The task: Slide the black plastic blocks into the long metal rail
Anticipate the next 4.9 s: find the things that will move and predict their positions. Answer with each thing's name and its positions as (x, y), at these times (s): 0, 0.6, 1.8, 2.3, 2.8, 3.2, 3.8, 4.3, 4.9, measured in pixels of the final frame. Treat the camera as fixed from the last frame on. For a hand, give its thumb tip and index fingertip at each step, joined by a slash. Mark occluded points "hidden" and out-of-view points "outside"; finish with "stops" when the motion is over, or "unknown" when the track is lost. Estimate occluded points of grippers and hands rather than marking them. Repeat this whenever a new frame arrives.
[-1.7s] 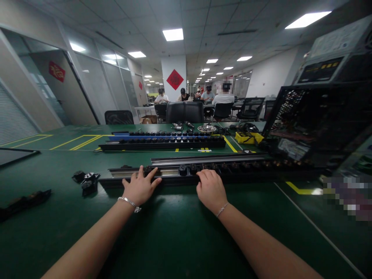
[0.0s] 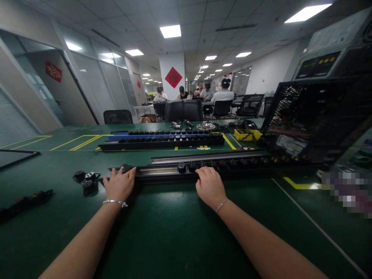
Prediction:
black plastic socket block: (127, 169) (124, 169) (105, 172) (92, 180) (77, 189) (62, 198) stops
left hand: (134, 170)/(134, 169) (132, 170)/(132, 169) (111, 169)/(113, 169) unknown

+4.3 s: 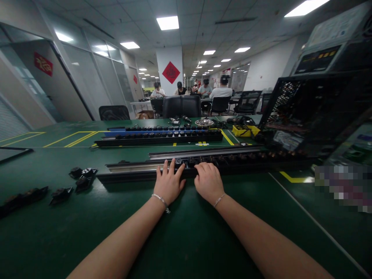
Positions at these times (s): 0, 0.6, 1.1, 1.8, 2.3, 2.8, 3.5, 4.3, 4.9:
black plastic socket block: (179, 163) (175, 164) (171, 163) (159, 165) (153, 165) (147, 166) (135, 165) (119, 166) (109, 167)
left hand: (184, 180)/(184, 164) (182, 177)/(181, 163) (181, 176)/(177, 163) (169, 172)/(163, 165) (165, 170)/(160, 163) (160, 175)/(153, 163) (143, 169)/(142, 165) (124, 167)/(123, 171) (114, 166)/(114, 171)

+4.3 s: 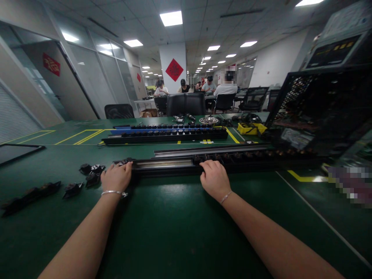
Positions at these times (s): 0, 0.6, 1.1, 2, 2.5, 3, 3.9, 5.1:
black plastic socket block: (73, 190) (73, 190) (73, 190) (73, 190) (62, 195) (50, 199) stops
black plastic socket block: (126, 163) (117, 164) (112, 164) hidden hidden (68, 188) stops
left hand: (131, 163)/(130, 168) (121, 163)/(121, 167) (115, 163)/(119, 163) unknown

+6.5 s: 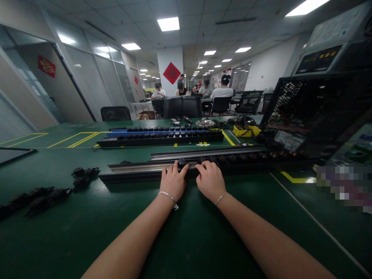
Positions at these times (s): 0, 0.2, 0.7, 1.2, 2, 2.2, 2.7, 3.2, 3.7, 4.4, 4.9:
black plastic socket block: (182, 164) (180, 164) (177, 163) (174, 163) (166, 164) (164, 163) (160, 165) (154, 164) (151, 165) (150, 165) (147, 166)
left hand: (184, 179)/(188, 165) (182, 179)/(186, 165) (179, 180)/(184, 164) (176, 178)/(181, 164) (170, 178)/(173, 164) (168, 178)/(171, 164) (163, 179)/(166, 165) (159, 175)/(161, 166) (156, 174)/(158, 167) (163, 174)/(156, 163) (159, 171)/(153, 163)

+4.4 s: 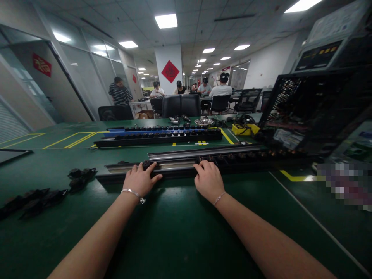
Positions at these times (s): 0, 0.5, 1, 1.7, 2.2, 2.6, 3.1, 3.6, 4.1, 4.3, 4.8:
black plastic socket block: (148, 165) (145, 166) (142, 166) (129, 166) (119, 167) (112, 168) (103, 169) (99, 170) (95, 170) (92, 171) (67, 187)
left hand: (161, 174)/(154, 163) (157, 171)/(151, 162) (153, 175)/(149, 164) (138, 171)/(137, 165) (126, 169)/(127, 166) (119, 167)/(120, 166) (108, 166)/(112, 165) (106, 168)/(108, 166) (104, 167)/(105, 167) (101, 168)/(100, 168) (90, 172)/(87, 177)

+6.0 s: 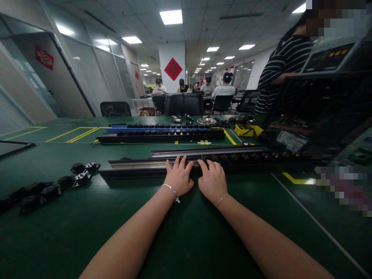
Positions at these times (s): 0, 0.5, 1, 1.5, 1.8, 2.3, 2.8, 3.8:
black plastic socket block: (198, 161) (196, 162) (196, 162) (195, 162) (194, 161) (191, 161) (188, 160) (180, 161)
left hand: (192, 180)/(194, 162) (192, 184)/(200, 167) (196, 183)/(202, 165) (196, 179)/(200, 162) (196, 179)/(200, 162) (194, 178)/(197, 163) (191, 178)/(193, 163) (182, 177)/(186, 163)

